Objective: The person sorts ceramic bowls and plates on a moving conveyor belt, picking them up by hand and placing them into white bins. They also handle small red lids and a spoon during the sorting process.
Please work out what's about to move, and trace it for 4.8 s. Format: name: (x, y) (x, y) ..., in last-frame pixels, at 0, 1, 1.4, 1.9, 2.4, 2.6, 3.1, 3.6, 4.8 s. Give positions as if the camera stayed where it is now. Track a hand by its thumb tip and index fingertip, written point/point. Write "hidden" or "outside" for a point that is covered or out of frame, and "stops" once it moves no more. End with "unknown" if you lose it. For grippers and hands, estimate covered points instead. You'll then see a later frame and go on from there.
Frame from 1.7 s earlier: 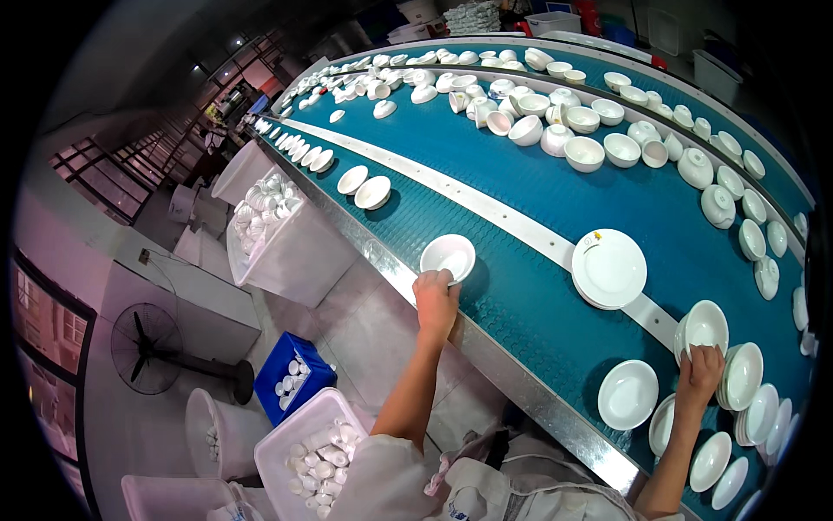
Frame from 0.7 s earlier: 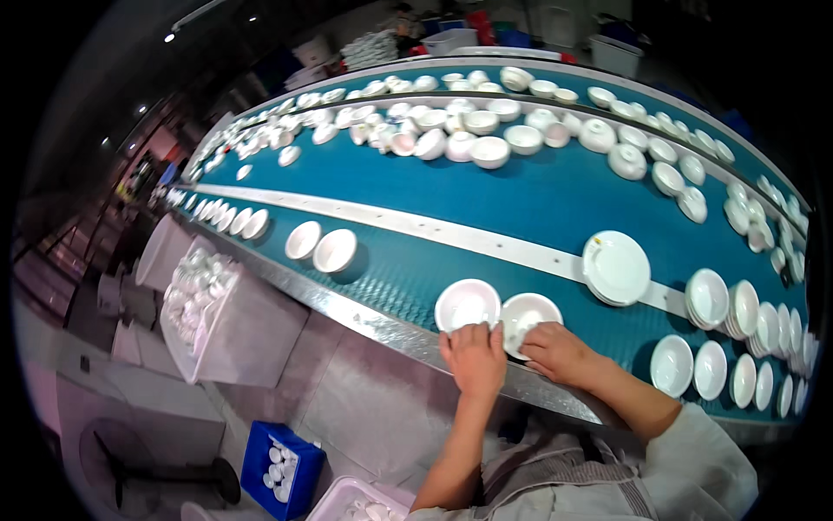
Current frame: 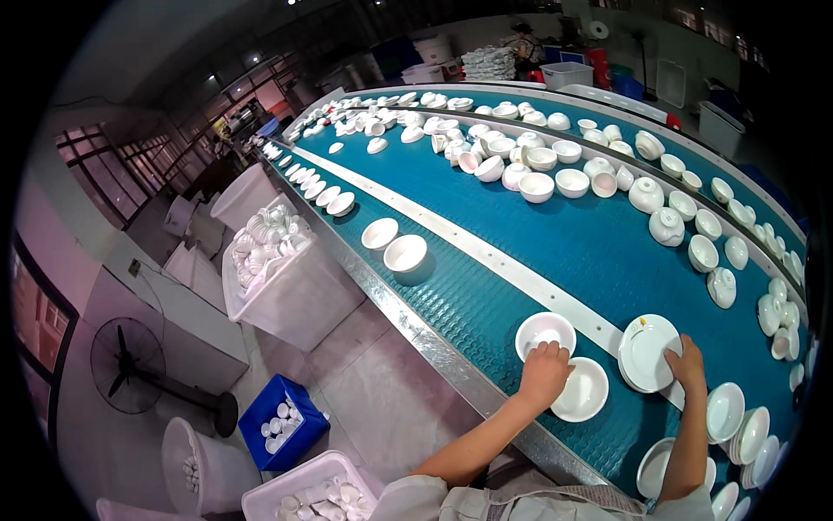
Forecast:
white ceramic bowl: (545, 337) hidden hidden hidden hidden (688, 402) stops
left hand: (570, 368)/(563, 360) (595, 334)/(580, 321) (620, 323)/(602, 305) (648, 351)/(619, 336) (660, 392)/(646, 373) (646, 413)/(639, 393) (502, 492)/(492, 482) (330, 347)/(340, 352) (403, 243)/(394, 236)
right hand: (669, 351)/(682, 339) (669, 437)/(682, 422) (663, 501)/(680, 489) outside/(665, 519) outside outside outside (483, 474)/(491, 432) (464, 476)/(477, 442)

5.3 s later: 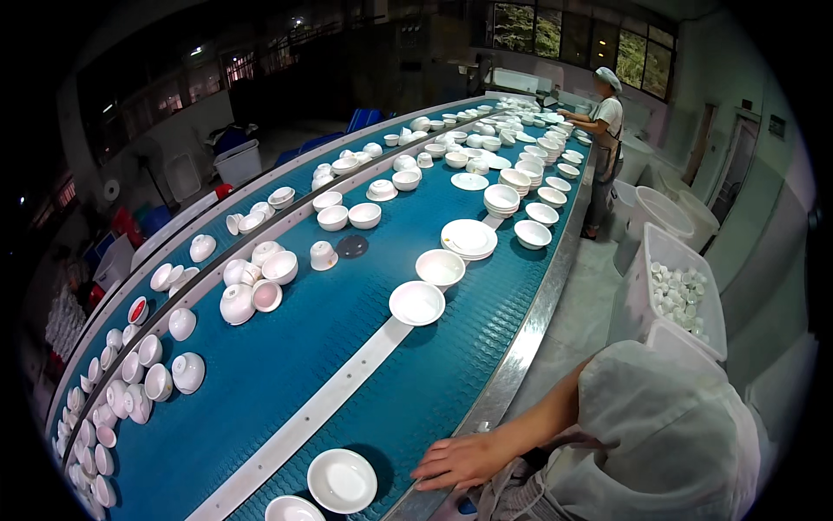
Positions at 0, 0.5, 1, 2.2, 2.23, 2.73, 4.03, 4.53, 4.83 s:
white ceramic bowl: (416, 303) (416, 303) (416, 303) (443, 243) (449, 234) (474, 203) stops
white plate with yellow flower: (495, 162) (495, 162) (495, 162) (495, 162) (495, 162) (483, 174) (547, 179) stops
white plate with yellow flower: (470, 181) (470, 181) (470, 181) (470, 181) (470, 181) (448, 205) (495, 177) (511, 152) (528, 154)
white plate with yellow flower: hidden hidden hidden (472, 157) (472, 157) (472, 157) (468, 168) (527, 150) (546, 163)
left hand: outside outside (452, 447)/(443, 454) (461, 260)/(452, 255) (465, 250)/(456, 246) (439, 201)/(429, 205) (510, 194)/(499, 190) (517, 169)/(513, 164) (538, 163)/(534, 158)
right hand: (454, 487)/(419, 485) (479, 464)/(445, 461) (512, 440)/(491, 435) (528, 169)/(524, 162) (521, 165)/(518, 159) (487, 161)/(482, 164) (476, 182)/(466, 181) (517, 143)/(512, 146) (536, 157)/(534, 162)

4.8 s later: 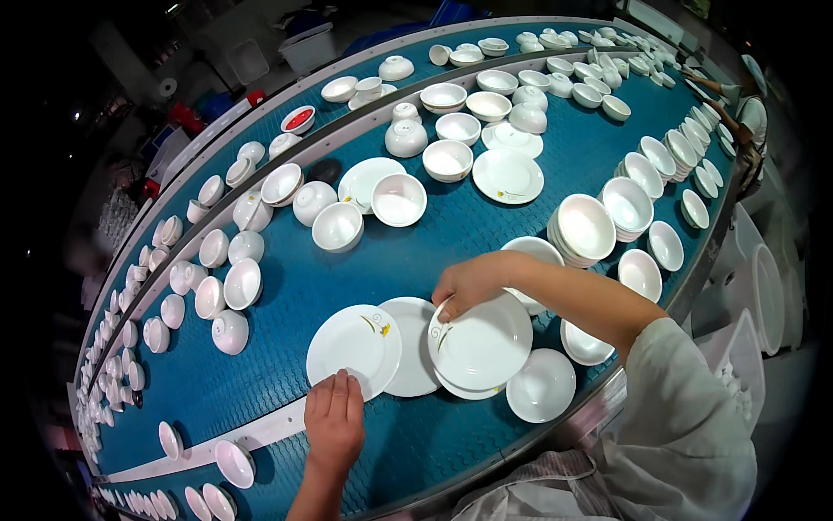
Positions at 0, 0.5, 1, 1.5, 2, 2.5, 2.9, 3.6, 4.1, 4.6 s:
white plate with yellow flower: (479, 339) (464, 312) (499, 296) hidden hidden hidden hidden hidden hidden hidden
white plate with yellow flower: (508, 176) (508, 176) (494, 164) (535, 269) hidden hidden hidden hidden hidden hidden
white plate with yellow flower: (371, 185) (371, 185) (368, 189) (336, 193) (586, 237) hidden hidden hidden hidden hidden
white plate with yellow flower: (512, 141) (512, 141) (512, 141) (512, 141) (508, 142) (619, 201) (640, 200) (713, 392) hidden hidden
left hand: (353, 402)/(351, 382) (434, 340)/(402, 310) (375, 245)/(367, 222) (336, 195)/(334, 203) (575, 294)/(570, 269) (568, 229)/(542, 230) (597, 227)/(578, 226) outside outside outside
right hand: (444, 320)/(450, 316) (464, 253)/(470, 249) (521, 177)/(509, 171) (531, 186)/(530, 181) (502, 161)/(487, 149) (591, 184)/(578, 176) (598, 154)/(586, 148) outside outside outside

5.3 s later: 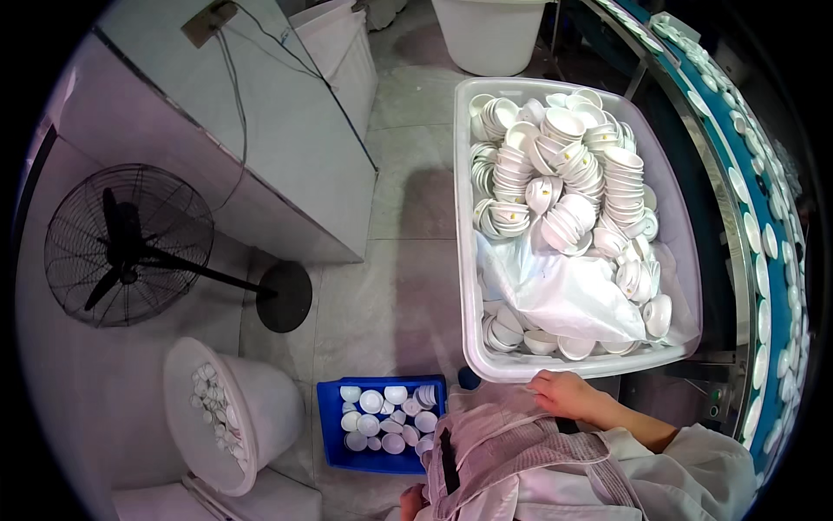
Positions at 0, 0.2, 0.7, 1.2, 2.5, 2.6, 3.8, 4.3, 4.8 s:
left hand: (425, 493)/(419, 490) (398, 444)/(396, 444) (376, 266)/(375, 272) (429, 161)/(429, 168) (395, 73)/(395, 77) (393, 72)/(392, 75) (398, 14)/(398, 15) (395, 10)/(395, 12) outside
right hand: (537, 401)/(534, 390) (509, 356)/(507, 342) (458, 285)/(481, 272) (457, 290)/(479, 280) (468, 73)/(471, 77) (466, 59)/(468, 62) (461, 8)/(459, 8) outside outside

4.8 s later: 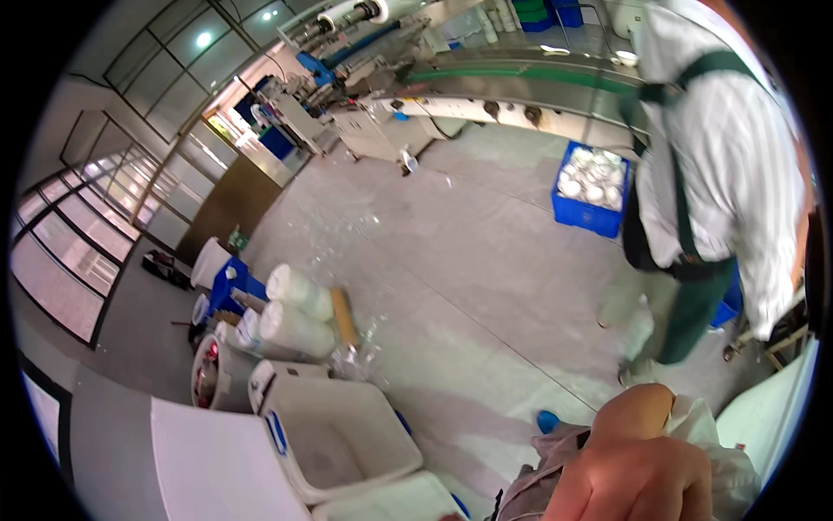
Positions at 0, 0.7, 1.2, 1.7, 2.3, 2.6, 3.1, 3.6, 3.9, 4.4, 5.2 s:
left hand: (454, 507)/(459, 508) (397, 322)/(401, 325) (375, 276)/(379, 279) (347, 238)/(351, 240) (324, 178)/(326, 180) (324, 183)/(326, 185) (290, 195)/(292, 197) (286, 201)/(289, 204) (281, 197)/(284, 200) (278, 185)/(279, 187) (274, 173)/(276, 173)

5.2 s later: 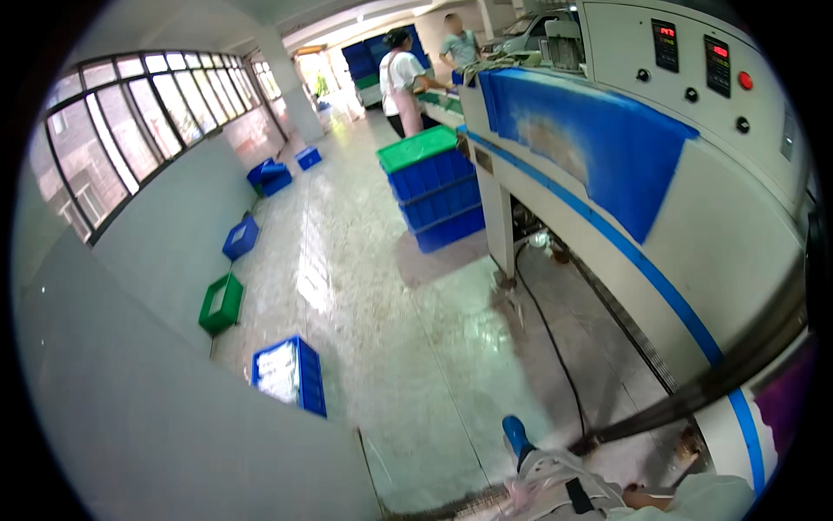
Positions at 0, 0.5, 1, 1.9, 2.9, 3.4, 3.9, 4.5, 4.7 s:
left hand: outside (408, 437)/(413, 444) (348, 338)/(349, 344) (293, 117)/(294, 116) (315, 99)/(318, 100) (320, 94)/(321, 95) (351, 104)/(353, 106) (364, 108)/(365, 108) (369, 84)/(370, 85)
right hand: (606, 495)/(610, 495) (497, 347)/(498, 351) (511, 360)/(514, 363) (397, 226)/(402, 230) (362, 169)/(365, 171) (378, 183)/(380, 185) (380, 151)/(381, 154) (387, 146)/(389, 149) (387, 145)/(388, 149)

